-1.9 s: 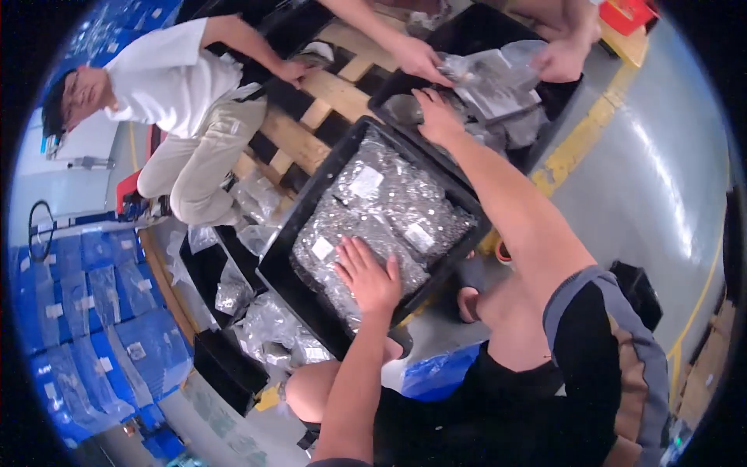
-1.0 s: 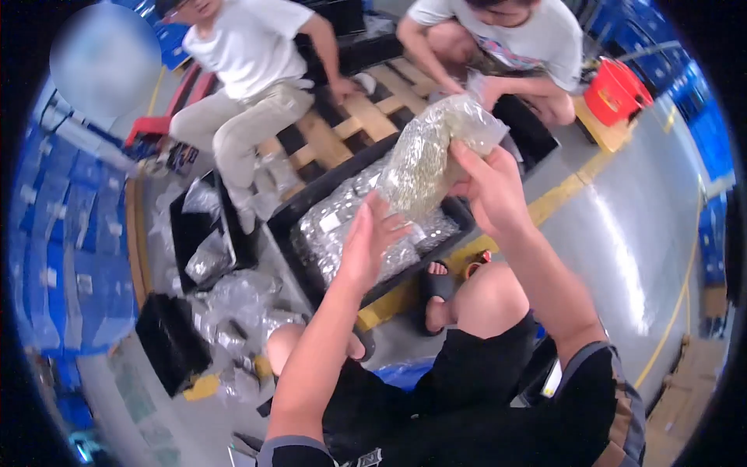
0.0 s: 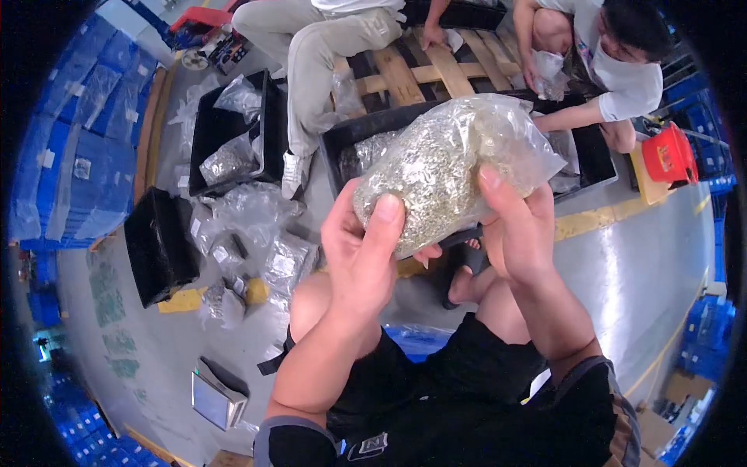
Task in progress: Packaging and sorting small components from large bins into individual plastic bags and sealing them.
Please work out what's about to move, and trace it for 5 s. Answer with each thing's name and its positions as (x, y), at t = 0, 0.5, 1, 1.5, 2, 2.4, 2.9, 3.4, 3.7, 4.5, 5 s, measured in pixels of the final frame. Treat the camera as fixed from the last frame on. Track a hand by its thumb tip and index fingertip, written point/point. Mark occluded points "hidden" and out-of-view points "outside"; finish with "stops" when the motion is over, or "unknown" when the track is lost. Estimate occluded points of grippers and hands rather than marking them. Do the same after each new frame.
clear bag of small gold parts: (449, 170) (506, 138) (478, 93) (366, 148) (373, 164) (399, 161) (393, 152) (406, 157) (402, 169) (374, 174) (372, 172)
left hand: (393, 192)/(402, 178) (481, 168)/(461, 161) (440, 137)/(414, 128) (363, 174)/(370, 163) (362, 175)/(365, 167) (384, 170)/(397, 162) (382, 162)/(399, 163) (386, 156)/(401, 153) (378, 158)/(395, 155) (349, 165)/(360, 151) (305, 171)/(355, 146)
right hand: (486, 174)/(484, 132) (563, 130)/(543, 123) (531, 105)/(515, 103) (393, 147)/(385, 138) (383, 185)/(381, 187) (413, 174)/(401, 175) (406, 179)/(415, 183) (427, 161)/(421, 177) (421, 165)/(417, 184) (424, 204)/(427, 193) (430, 195)/(438, 202)

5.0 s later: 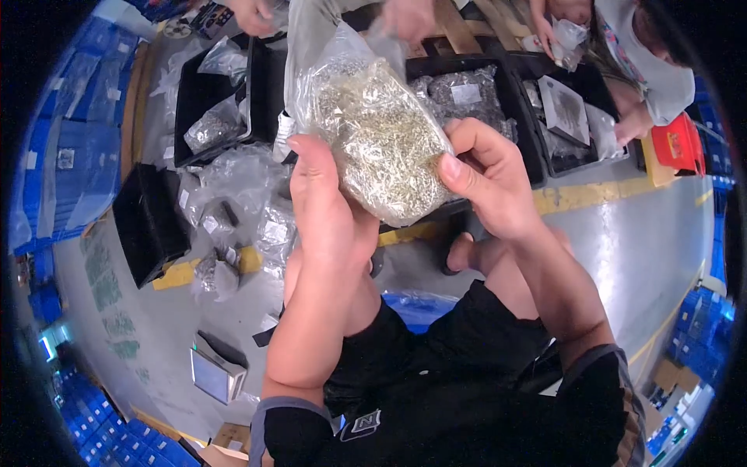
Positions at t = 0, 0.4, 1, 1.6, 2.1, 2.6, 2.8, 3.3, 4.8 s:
clear bag of small gold parts: (373, 134) (390, 137) (378, 115) (288, 311) (280, 262) (273, 258) (290, 265) (282, 282) (387, 356)
left hand: (289, 136)/(351, 103) (296, 134)/(362, 101) (378, 119)/(365, 98) (288, 310)/(282, 304) (288, 273)/(271, 278) (283, 257)/(262, 261) (270, 258)/(267, 261) (285, 290)/(281, 288) (413, 396)/(338, 334)
right hand: (444, 163)/(452, 170) (456, 166)/(465, 176) (498, 99)/(478, 99) (456, 107)/(448, 103) (407, 135)/(403, 130) (402, 148)/(399, 142) (406, 148)/(402, 144) (389, 152)/(385, 148) (429, 355)/(409, 302)

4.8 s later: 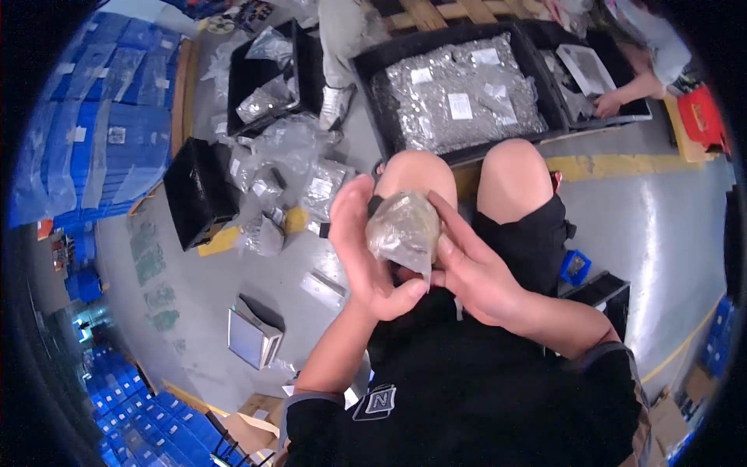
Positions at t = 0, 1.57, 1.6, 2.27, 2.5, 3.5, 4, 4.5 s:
clear bag of small gold parts: (404, 233) (449, 180) (450, 181) (452, 179) (453, 180) (438, 185) (462, 182) (462, 182)
red tape dispenser with tape roll: (556, 180) (556, 180) (556, 180) (556, 180) (553, 179) (538, 194) (581, 210) (513, 260)
left hand: (427, 276)/(356, 192) (439, 189)/(425, 175) (442, 189)/(428, 178) (435, 180)/(420, 179) (445, 188)/(426, 177) (438, 202)/(410, 173) (500, 256)/(499, 225) (450, 253)/(465, 248)
right hand: (445, 237)/(430, 201) (478, 182)/(476, 160) (478, 180)/(474, 159) (519, 179)/(517, 154) (543, 185)/(551, 179) (536, 206)/(536, 208) (581, 229)/(586, 193) (531, 292)/(508, 266)

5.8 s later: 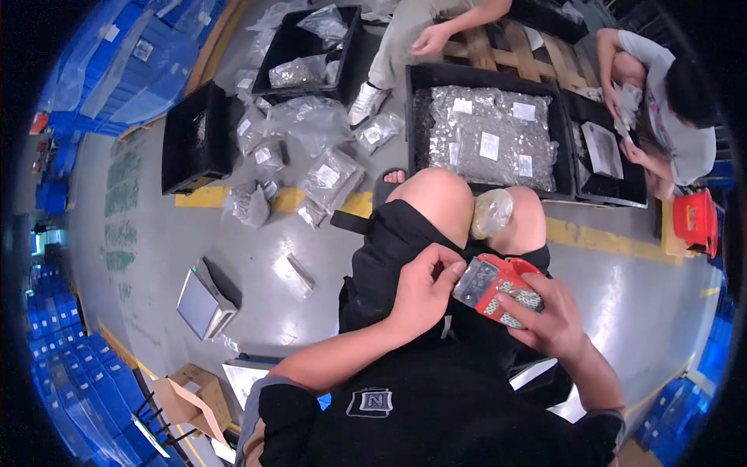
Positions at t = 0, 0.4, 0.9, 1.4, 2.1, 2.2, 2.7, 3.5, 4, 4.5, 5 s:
red tape dispenser with tape roll: (498, 290) (534, 283) (567, 294) (614, 282) (572, 265) (551, 262) (558, 259) stops
strip of clear tape: hidden (457, 256) (482, 260) (528, 229) (573, 166) (549, 168) (582, 199) (494, 233) (490, 217) stops
left hand: (458, 263)/(457, 265) (423, 235)/(421, 238) (453, 222)/(446, 226) (509, 183)/(499, 182) (572, 167)/(573, 162) (551, 167)/(549, 162) (584, 208)/(584, 190) (474, 194)/(465, 197) (467, 191)/(455, 189) (456, 184)/(444, 185) (451, 204)/(441, 187)
right hand: (514, 328)/(504, 302) (537, 331)/(532, 300) (548, 335)/(548, 306) (573, 322)/(579, 283) (558, 268)/(562, 267) (544, 269)/(545, 273) (557, 235)/(561, 237) (525, 241)/(525, 239) (519, 225)/(520, 224) (527, 225)/(528, 222) (520, 226)/(523, 224)

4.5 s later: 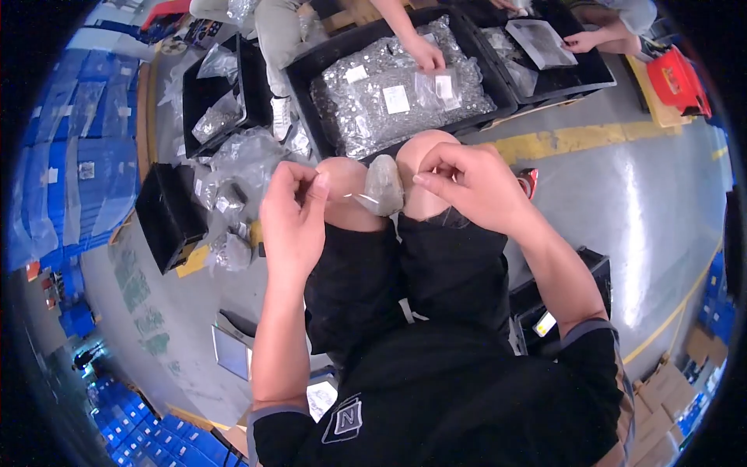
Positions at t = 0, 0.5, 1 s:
strip of clear tape: (369, 194) (386, 190) (392, 190)
left hand: (322, 177)/(314, 184) (346, 191)/(328, 180) (383, 212)/(370, 195)

